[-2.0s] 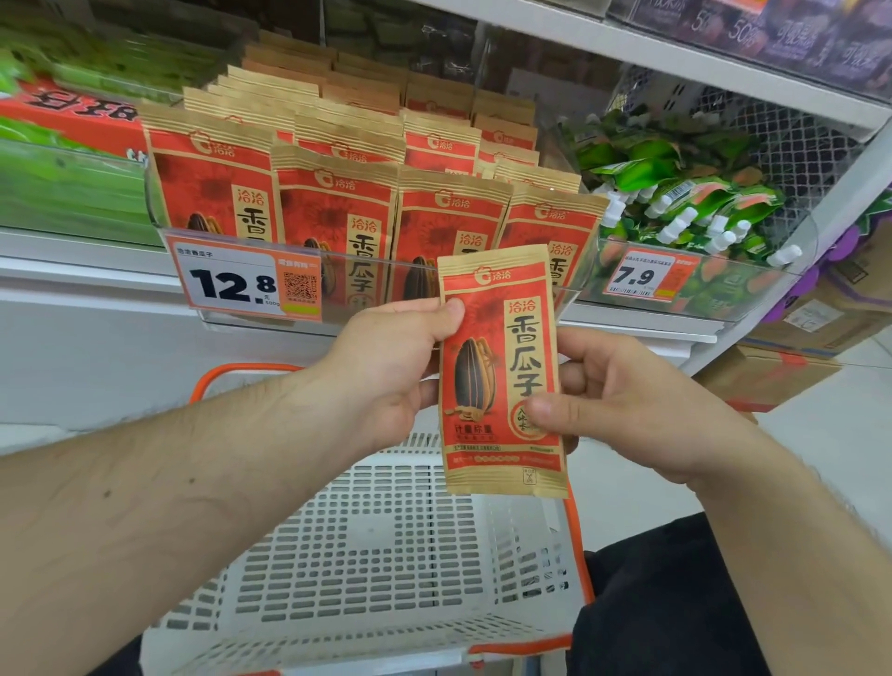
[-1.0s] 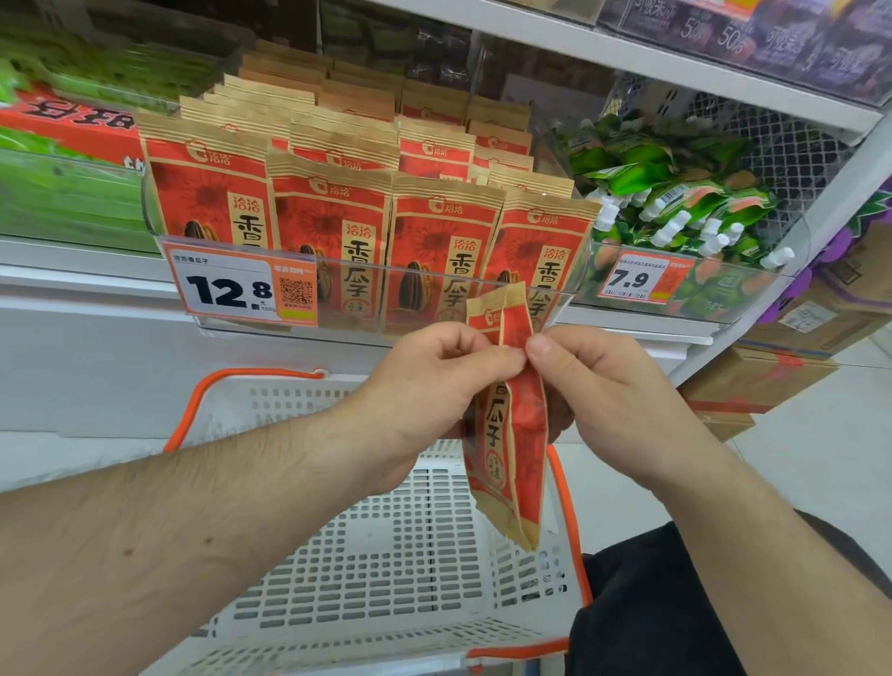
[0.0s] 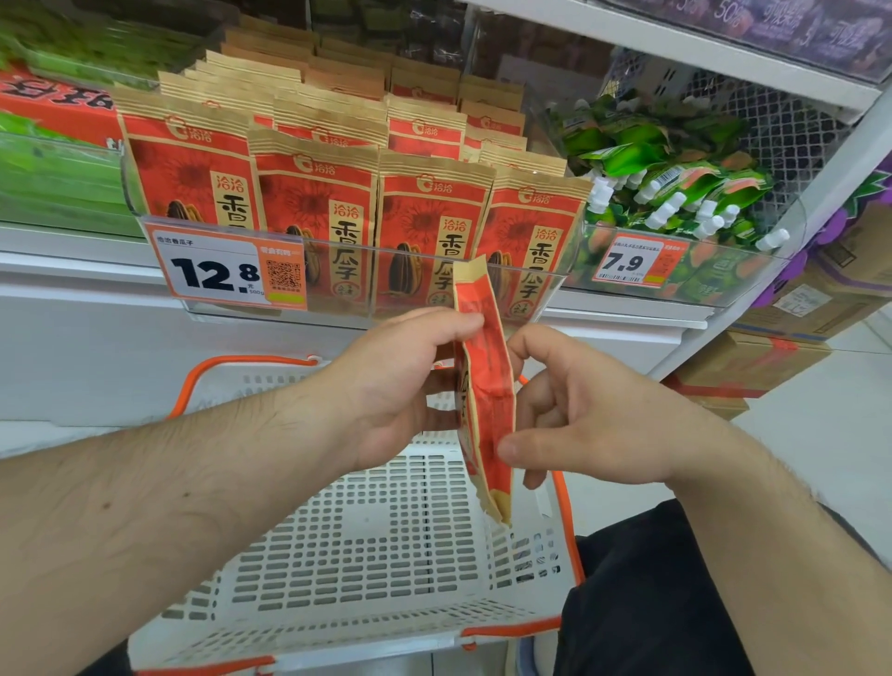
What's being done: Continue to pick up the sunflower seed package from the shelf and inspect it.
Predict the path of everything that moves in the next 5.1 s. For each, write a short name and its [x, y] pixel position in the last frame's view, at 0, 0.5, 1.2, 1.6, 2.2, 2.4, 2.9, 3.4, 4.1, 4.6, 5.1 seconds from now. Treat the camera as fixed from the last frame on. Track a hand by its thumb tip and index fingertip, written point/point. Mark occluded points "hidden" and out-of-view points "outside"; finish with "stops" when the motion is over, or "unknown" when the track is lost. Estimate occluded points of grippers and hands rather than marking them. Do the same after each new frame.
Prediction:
red and tan sunflower seed packet: [485, 390] [484, 372] [500, 364] [497, 376] [488, 370] [485, 370] [475, 383] [481, 409] [477, 384] [474, 382] [488, 391]
left hand: [486, 318]/[499, 341] [481, 304]/[505, 316] [475, 301]/[472, 315] [469, 310]/[465, 326] [454, 304]/[450, 317] [449, 307]/[448, 318] [475, 317]/[438, 329] [521, 355]/[478, 353] [471, 314]/[482, 329] [469, 318]/[474, 330] [511, 423]/[484, 414]
right hand: [497, 444]/[501, 389] [500, 434]/[506, 358] [495, 326]/[492, 326] [531, 301]/[501, 348] [511, 363]/[489, 362] [510, 387]/[489, 364] [473, 450]/[474, 349] [507, 321]/[501, 373] [489, 421]/[455, 346] [490, 458]/[445, 330] [496, 347]/[487, 378]

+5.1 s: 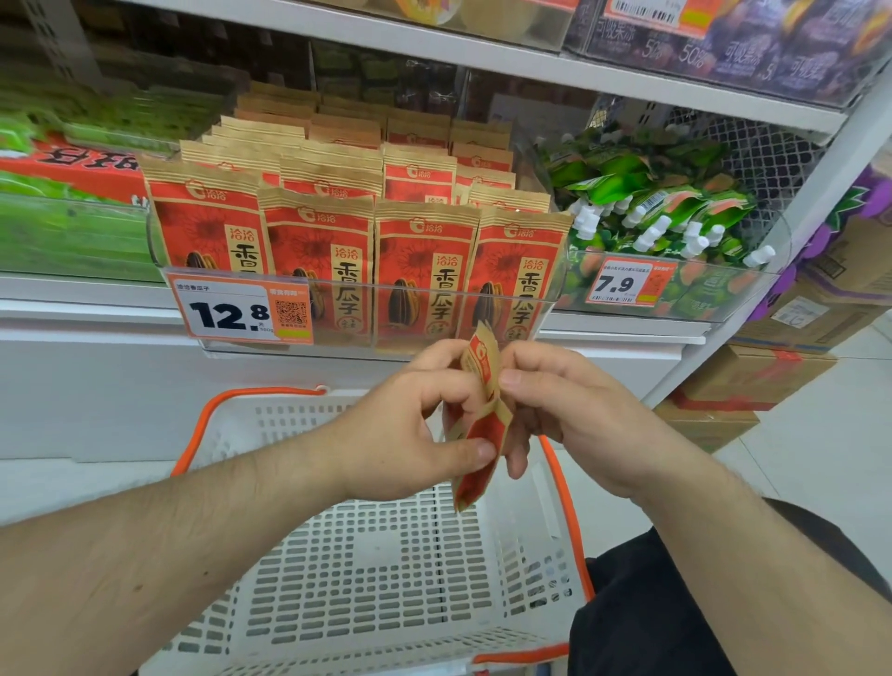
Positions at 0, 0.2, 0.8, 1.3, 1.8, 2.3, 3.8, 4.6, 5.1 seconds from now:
red and tan sunflower seed packet: [481, 415] [488, 419] [506, 457] [496, 445] [497, 449] [504, 370] [401, 147] [406, 144] [415, 194]
left hand: [504, 445]/[479, 437] [502, 453]/[474, 445] [504, 430]/[501, 407] [478, 383]/[504, 411] [466, 384]/[502, 422] [481, 360]/[504, 348] [427, 222]/[419, 232] [425, 218]/[420, 239] [433, 198]/[435, 206]
right hand: [486, 373]/[481, 403] [497, 363]/[479, 403] [497, 435]/[495, 426] [485, 417]/[471, 412] [509, 488]/[479, 406] [530, 342]/[524, 356] [444, 179]/[468, 158] [454, 172]/[469, 158] [414, 144]/[430, 162]

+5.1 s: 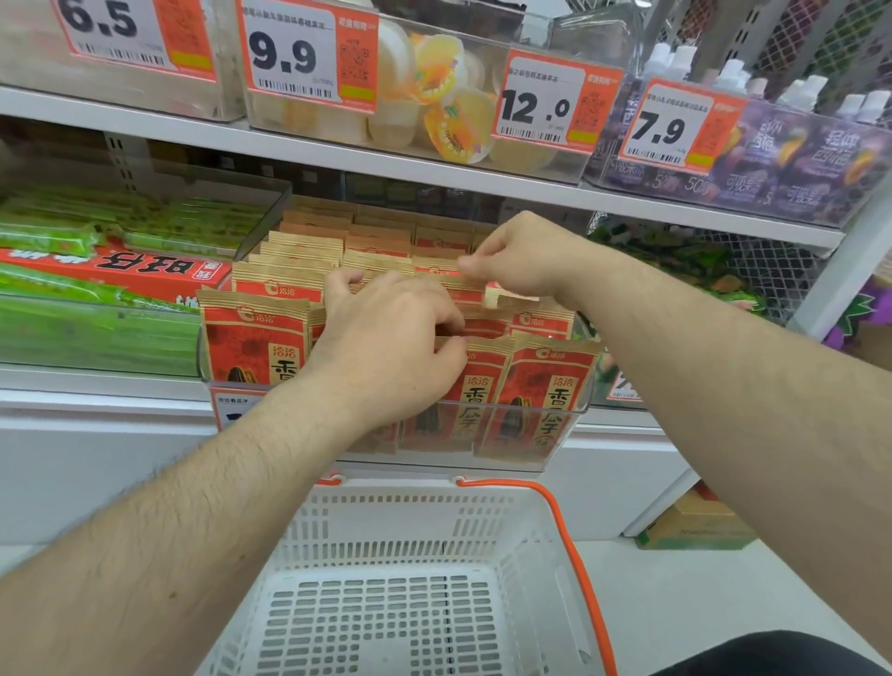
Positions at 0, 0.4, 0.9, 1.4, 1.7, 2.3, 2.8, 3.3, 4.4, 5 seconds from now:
red and tan sunflower seed packet: [449, 284] [469, 212] [527, 401] [549, 512] [531, 515] [520, 518] [534, 515] [532, 559] [527, 552] [531, 541]
left hand: [469, 323]/[469, 326] [417, 216]/[417, 101] [513, 346]/[530, 334] [513, 408]/[551, 418] [497, 413]/[538, 428] [478, 422]/[516, 447] [538, 452]/[512, 451] [573, 508]/[529, 501] [527, 455]/[534, 473] [520, 453]/[530, 474]
right hand: [448, 264]/[461, 277] [477, 219]/[468, 203] [533, 331]/[517, 351] [581, 405]/[553, 465] [553, 453]/[553, 510] [530, 543]/[523, 497] [532, 570]/[524, 487] [543, 457]/[549, 521] [534, 583]/[510, 484] [547, 623]/[489, 453]

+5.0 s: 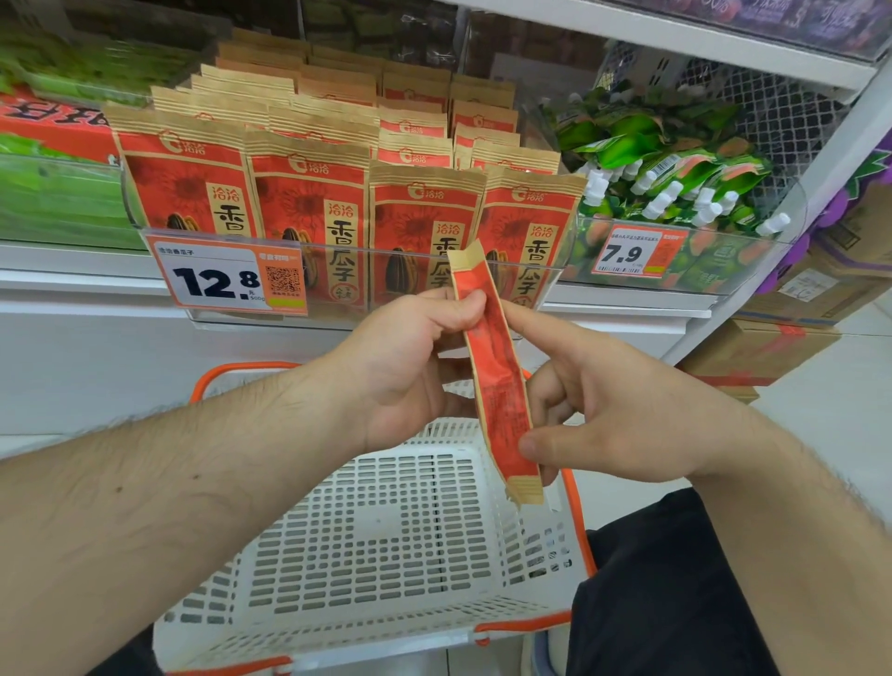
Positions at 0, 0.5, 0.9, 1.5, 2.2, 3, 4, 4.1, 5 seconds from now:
red and tan sunflower seed packet: [496, 374] [502, 358] [510, 360] [501, 362] [490, 349] [498, 388] [487, 371] [489, 368] [495, 381]
left hand: [491, 298]/[499, 316] [481, 275]/[511, 287] [489, 297]/[494, 306] [474, 301]/[470, 308] [463, 289]/[474, 294] [534, 347]/[496, 346] [493, 305]/[490, 319] [492, 308]/[490, 318] [521, 376]/[489, 350]
right hand: [511, 450]/[455, 290] [498, 361]/[497, 314] [542, 282]/[519, 334] [519, 315]/[504, 357] [500, 423]/[479, 315] [529, 317]/[519, 343] [489, 460]/[441, 302] [491, 462]/[437, 301] [507, 383]/[499, 320]

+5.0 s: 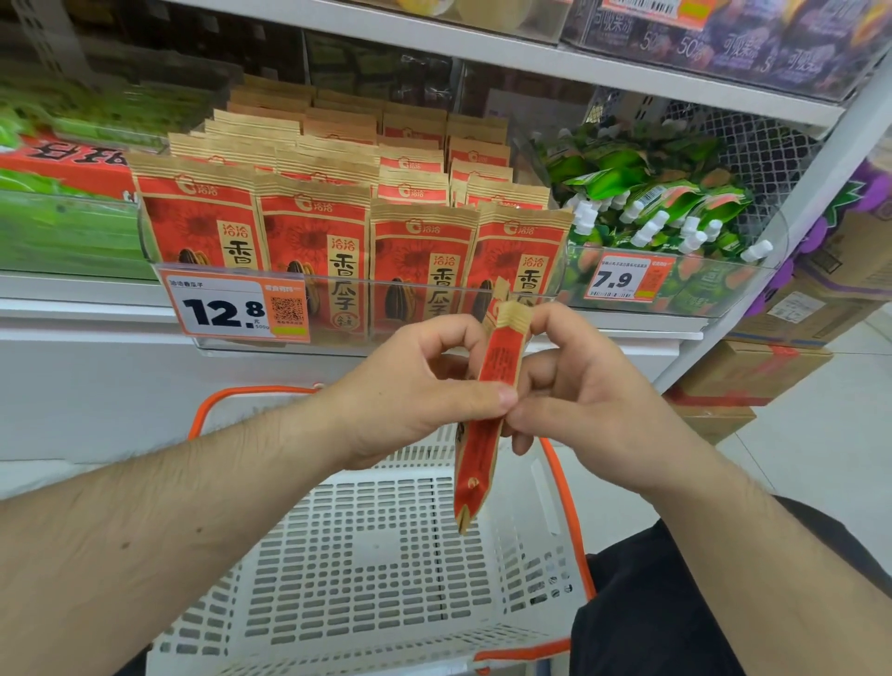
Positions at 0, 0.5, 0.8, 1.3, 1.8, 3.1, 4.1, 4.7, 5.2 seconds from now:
red and tan sunflower seed packet: [489, 407] [488, 409] [491, 409] [480, 424] [510, 255] [424, 195] [418, 233] stops
red and tan sunflower seed packet: [420, 272] [420, 272] [420, 272] [420, 272] [420, 272] [420, 272] [486, 274] [508, 389] [490, 373]
left hand: [513, 402]/[484, 376] [525, 451]/[479, 413] [514, 457]/[467, 424] [498, 392]/[538, 363] [422, 136]/[445, 179] [412, 202]/[417, 198] [446, 162]/[465, 178] [479, 300]/[480, 308] [457, 290]/[455, 298]
right hand: [501, 408]/[493, 348] [522, 399]/[519, 385] [513, 350]/[497, 397] [532, 323]/[513, 315] [590, 220]/[574, 218] [431, 169]/[435, 177] [505, 159]/[492, 181] [545, 280]/[513, 340] [512, 333]/[506, 374]

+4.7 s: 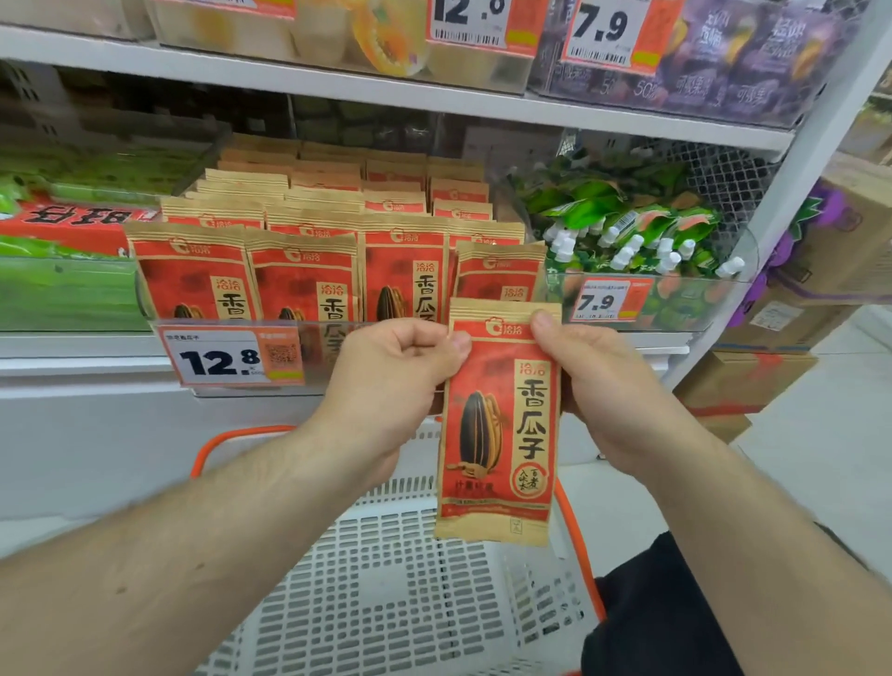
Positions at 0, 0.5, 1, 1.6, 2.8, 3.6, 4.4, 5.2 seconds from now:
red and tan sunflower seed packet: [499, 421] [482, 406] [474, 403] [489, 389] [491, 441] [466, 397] [474, 380] [493, 396]
left hand: [466, 337]/[467, 344] [444, 328]/[443, 336] [434, 320]/[435, 328] [457, 326]/[430, 326] [501, 381]/[489, 389] [464, 339]/[461, 354] [462, 315]/[479, 330] [463, 338]/[455, 354]
right hand: [527, 314]/[502, 372] [499, 368]/[496, 407] [499, 410]/[478, 411] [495, 429]/[475, 341] [488, 372]/[507, 395] [481, 468]/[474, 394] [455, 464]/[468, 343] [539, 324]/[515, 365]

